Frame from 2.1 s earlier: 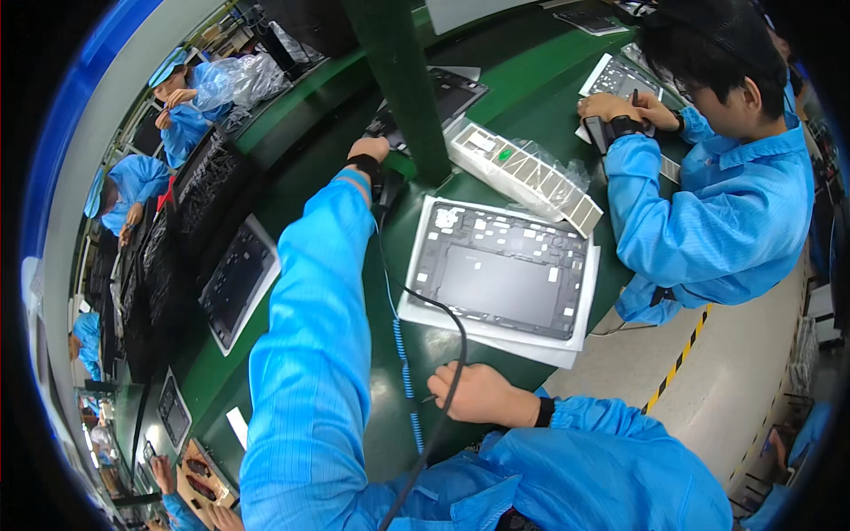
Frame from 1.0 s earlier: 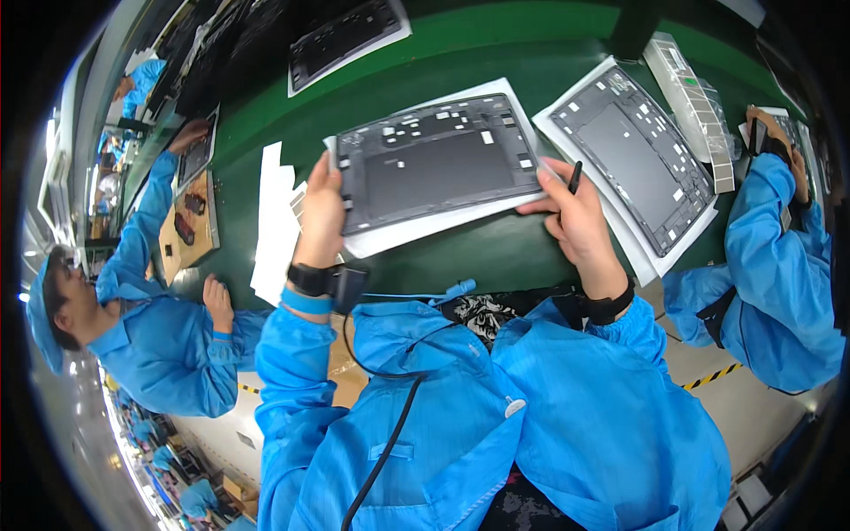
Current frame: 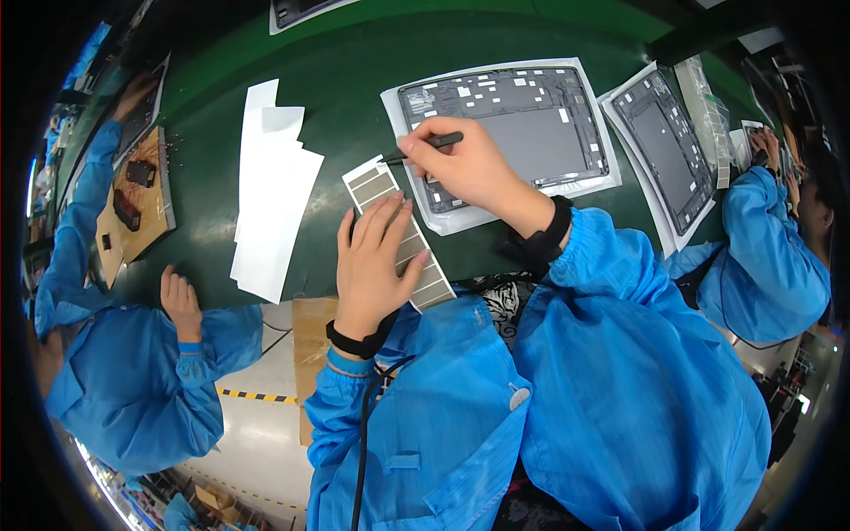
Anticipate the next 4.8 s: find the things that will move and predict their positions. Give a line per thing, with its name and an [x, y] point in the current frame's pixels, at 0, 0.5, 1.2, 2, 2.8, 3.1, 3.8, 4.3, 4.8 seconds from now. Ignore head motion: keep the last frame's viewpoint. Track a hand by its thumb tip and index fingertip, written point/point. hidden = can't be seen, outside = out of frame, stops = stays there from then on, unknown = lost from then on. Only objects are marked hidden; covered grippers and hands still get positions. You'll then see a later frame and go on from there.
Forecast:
black tweezers: [425, 146] [421, 153] [441, 138] [477, 171] [476, 171] [517, 146] [419, 137] [473, 116] [461, 112]
white strip of gray adhesive pads: [397, 234] [399, 233] [400, 234] [389, 207] [391, 206] [391, 206] [401, 226] [390, 219] [390, 218]
left hand: [421, 253]/[408, 202] [425, 255]/[410, 200] [422, 254]/[412, 201] [402, 228]/[391, 188] [415, 221]/[425, 178] [398, 222]/[414, 178] [418, 232]/[401, 180] [402, 225]/[387, 178] [398, 186]/[393, 155]
right hand: [405, 144]/[408, 155] [408, 156]/[411, 157] [427, 130]/[417, 123] [464, 165]/[459, 163] [463, 165]/[458, 167] [511, 126]/[502, 138] [406, 138]/[412, 145] [461, 103]/[451, 93] [450, 105]/[449, 105]

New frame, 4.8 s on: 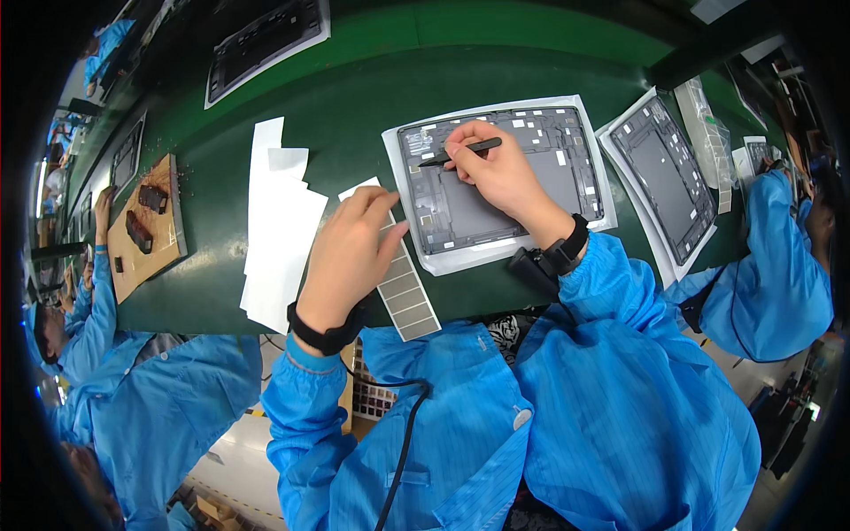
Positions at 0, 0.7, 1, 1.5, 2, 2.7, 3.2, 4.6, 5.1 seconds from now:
dark gray tablet back shell on white liner: [499, 178] [499, 178] [499, 178] [499, 178] [499, 178] [499, 178] [499, 178] [480, 132] [366, 20]
black tweezers: [460, 153] [490, 139] [405, 172] [398, 173] [462, 134] [622, 189] [621, 189] [599, 198] [636, 251]
left hand: [398, 228]/[393, 197] [400, 242]/[378, 195] [411, 268]/[394, 226] [418, 268]/[400, 226] [410, 268]/[397, 224] [566, 249]/[571, 222] [553, 243]/[567, 216] [370, 108]/[364, 113] [311, 4]/outside
right hand: [449, 147]/[448, 146] [484, 121]/[478, 130] [388, 174]/[397, 178] [383, 173]/[388, 179] [456, 124]/[458, 109] [615, 182]/[622, 169] [613, 184]/[625, 173] [593, 191]/[595, 193] [634, 244]/[636, 244]

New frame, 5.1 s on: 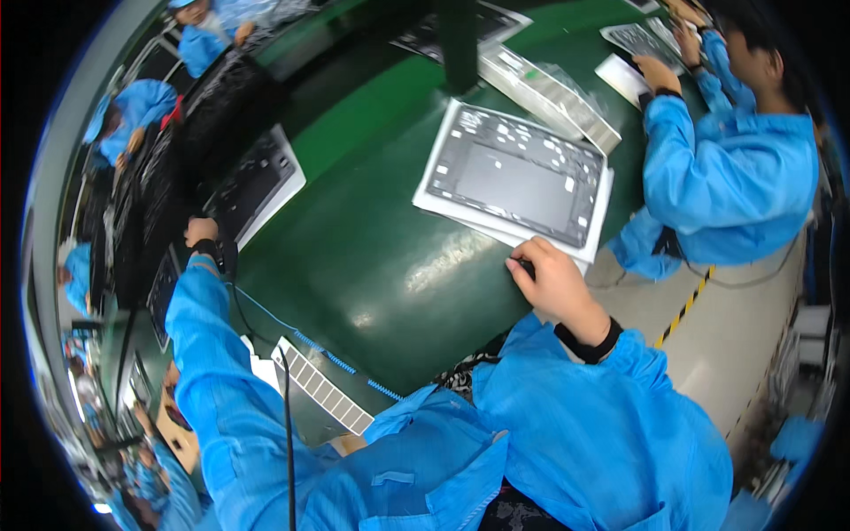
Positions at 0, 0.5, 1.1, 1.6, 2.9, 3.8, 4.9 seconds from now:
dark gray tablet back shell on white liner: [250, 190] [231, 212] stops
dark gray tablet back shell on white liner: [515, 173] [518, 173] [518, 167] [523, 159] [370, 333] stops
black tweezers: [523, 267] [599, 229] [604, 228] [624, 244] [317, 333] [316, 331] [359, 325]
white strip of gray adhesive pads: [321, 388] [321, 388] [321, 388] [321, 388] [337, 391] [339, 390] [329, 387]
left hand: [204, 206]/[198, 202] [438, 144]/[428, 148] [426, 129]/[421, 141] [416, 118]/[425, 109] [357, 380]/[327, 359] [361, 379]/[332, 358] [354, 380]/[335, 364]
right hand: [516, 263]/[521, 260] [583, 222]/[590, 233] [588, 219]/[591, 227] [606, 214]/[607, 219] [304, 329]/[317, 340] [310, 338]/[313, 334] [351, 329]/[353, 327]

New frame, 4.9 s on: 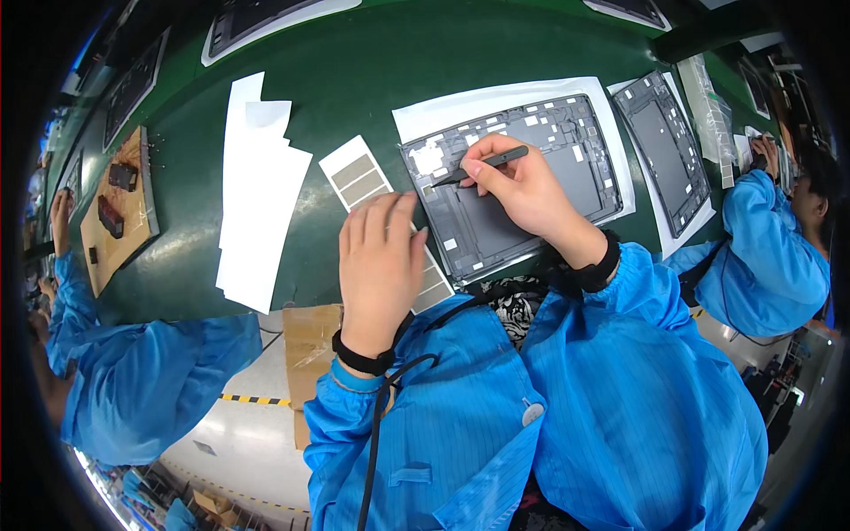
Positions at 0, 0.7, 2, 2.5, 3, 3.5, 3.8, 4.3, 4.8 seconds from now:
black tweezers: [478, 167] [442, 140] [511, 210] [496, 224] [519, 225] [432, 137] [425, 136] [431, 133] [636, 139]
left hand: [419, 233]/[411, 199] [415, 236]/[404, 193] [407, 248]/[403, 228] [427, 260]/[426, 248] [467, 270]/[444, 236] [405, 229]/[402, 195] [410, 232]/[407, 198] [411, 232]/[409, 199] [392, 237]/[396, 202]
right hand: [467, 166]/[465, 166] [431, 139]/[430, 144] [500, 202]/[495, 200] [487, 223]/[485, 222] [503, 216]/[501, 220] [419, 138]/[422, 140] [414, 138]/[418, 139] [421, 126]/[422, 134] [632, 129]/[640, 110]

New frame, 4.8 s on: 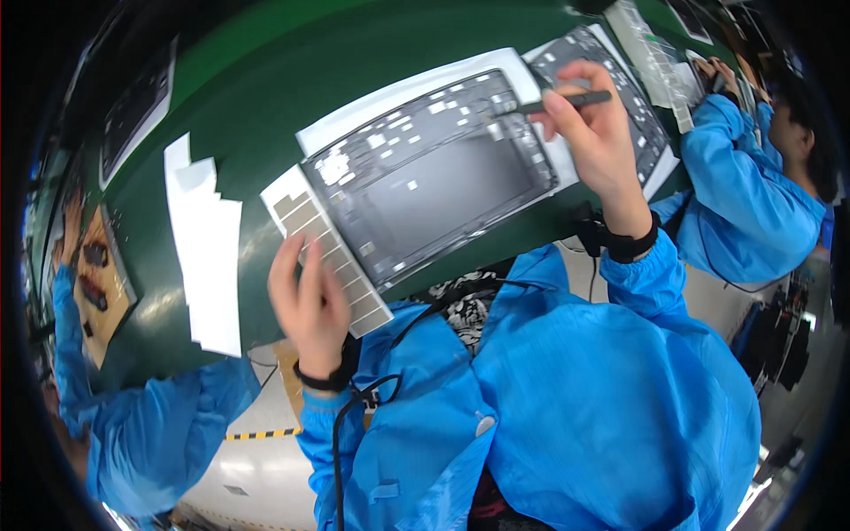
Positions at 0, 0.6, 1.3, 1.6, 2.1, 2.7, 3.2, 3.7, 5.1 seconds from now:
dark gray tablet back shell on white liner: [428, 179] [428, 179] [428, 179] [428, 179] [428, 179] [436, 168] [340, 120] [173, 84] hidden
black tweezers: [555, 104] [571, 145] [573, 143] [639, 135] [553, 139] [540, 150] [543, 153] [549, 163] [583, 159]
left hand: [324, 265]/[314, 233] [501, 235]/[496, 222] [535, 200]/[533, 159] [534, 194]/[523, 176] [537, 193]/[528, 162] [344, 209]/[331, 218] [215, 135]/[223, 145] [102, 119]/[106, 129] outside
right hand: [547, 94]/[555, 71] [562, 143]/[572, 131] [566, 141]/[567, 136] [639, 115]/[622, 124] [545, 135]/[559, 132] [543, 155]/[548, 147] [535, 157]/[548, 153] [538, 160]/[551, 159] [556, 143]/[561, 149]

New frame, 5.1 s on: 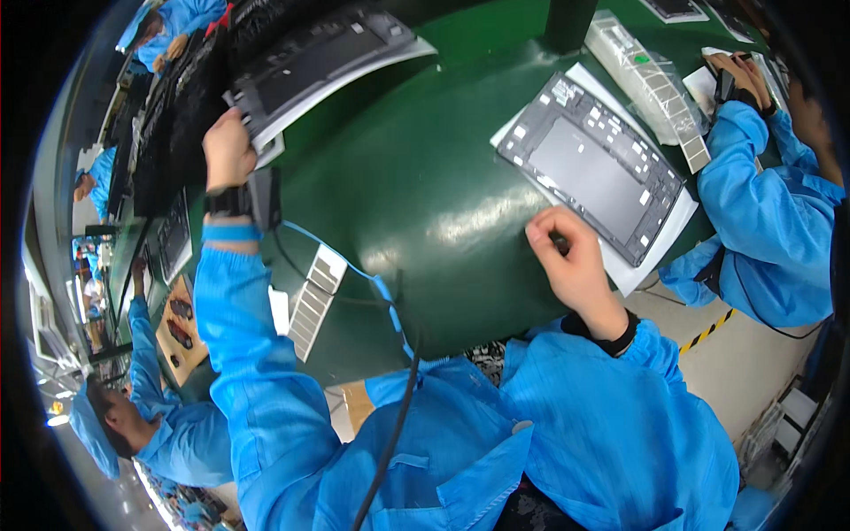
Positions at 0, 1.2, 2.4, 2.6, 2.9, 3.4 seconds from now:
dark gray tablet back shell on white liner: [319, 69] [423, 253] stops
black tweezers: [559, 243] [531, 292] [367, 280] [363, 277] [375, 245] [374, 243]
white strip of gray adhesive pads: [316, 301] [354, 330] [362, 332] [361, 333] [358, 340] [358, 340]
left hand: [235, 108]/[245, 103] [367, 336]/[355, 307] [380, 337]/[366, 311] [380, 337]/[365, 311] [353, 334]/[350, 312] [358, 297]/[348, 291]
right hand: [528, 232]/[536, 236] [598, 255]/[524, 265] [358, 287]/[358, 283] [350, 278]/[349, 274] [360, 244]/[361, 236] [362, 243]/[365, 240]

